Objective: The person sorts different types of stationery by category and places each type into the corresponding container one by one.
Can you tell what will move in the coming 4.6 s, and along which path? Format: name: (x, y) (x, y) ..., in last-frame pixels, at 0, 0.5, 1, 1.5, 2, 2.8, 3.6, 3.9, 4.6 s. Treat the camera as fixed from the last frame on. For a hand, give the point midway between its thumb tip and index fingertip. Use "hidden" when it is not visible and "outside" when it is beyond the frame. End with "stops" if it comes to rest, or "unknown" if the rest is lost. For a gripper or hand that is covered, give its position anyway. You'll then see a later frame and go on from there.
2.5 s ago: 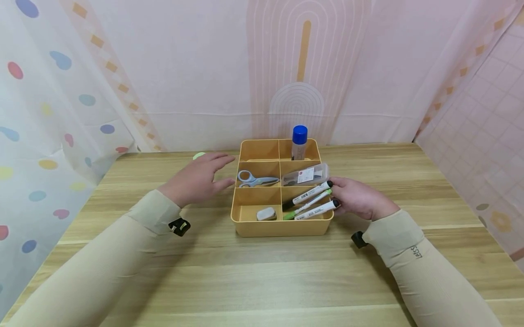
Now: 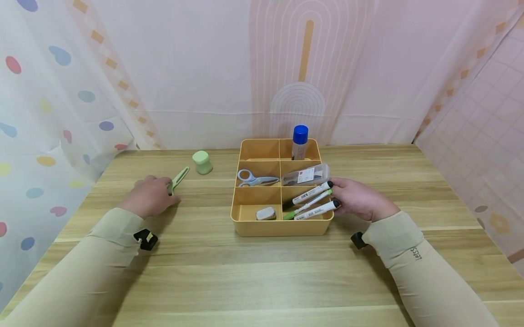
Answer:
light green scissors: (176, 182) (175, 182) (174, 181) (171, 175) (175, 170) (181, 167) (196, 166) (204, 167) (218, 168)
left hand: (165, 193) (161, 196) (161, 197) (160, 188) (164, 179) (170, 176) (185, 174) (191, 175) (203, 177)

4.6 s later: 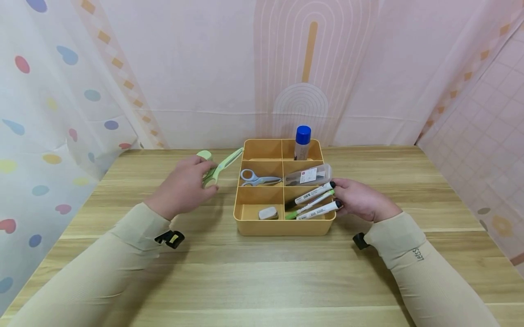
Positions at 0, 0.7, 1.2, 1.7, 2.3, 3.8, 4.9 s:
light green scissors: (222, 167) (234, 170) (240, 172) (243, 173) (246, 177) (257, 177) (259, 179)
left hand: (206, 176) (217, 178) (222, 179) (224, 181) (228, 182) (239, 182) (245, 181)

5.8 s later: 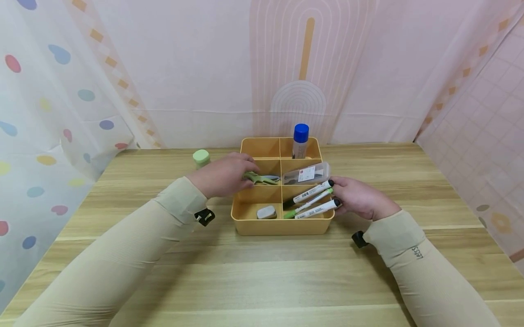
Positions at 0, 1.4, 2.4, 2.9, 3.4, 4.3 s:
left hand: (245, 180) (243, 178) (212, 149) (204, 149) (203, 151) (205, 160)

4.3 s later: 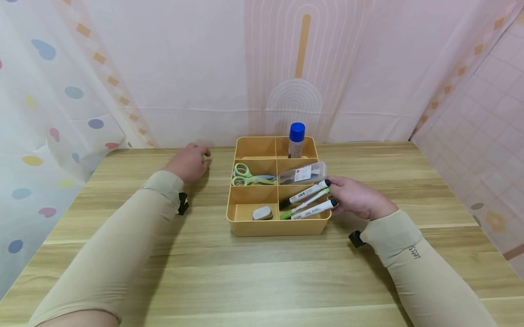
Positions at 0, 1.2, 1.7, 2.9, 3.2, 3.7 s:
small light green pencil sharpener: (206, 159) (205, 156) (205, 157) (203, 144) (207, 139) (219, 134)
left hand: (199, 159) (197, 162) (197, 162) (194, 149) (198, 144) (212, 137)

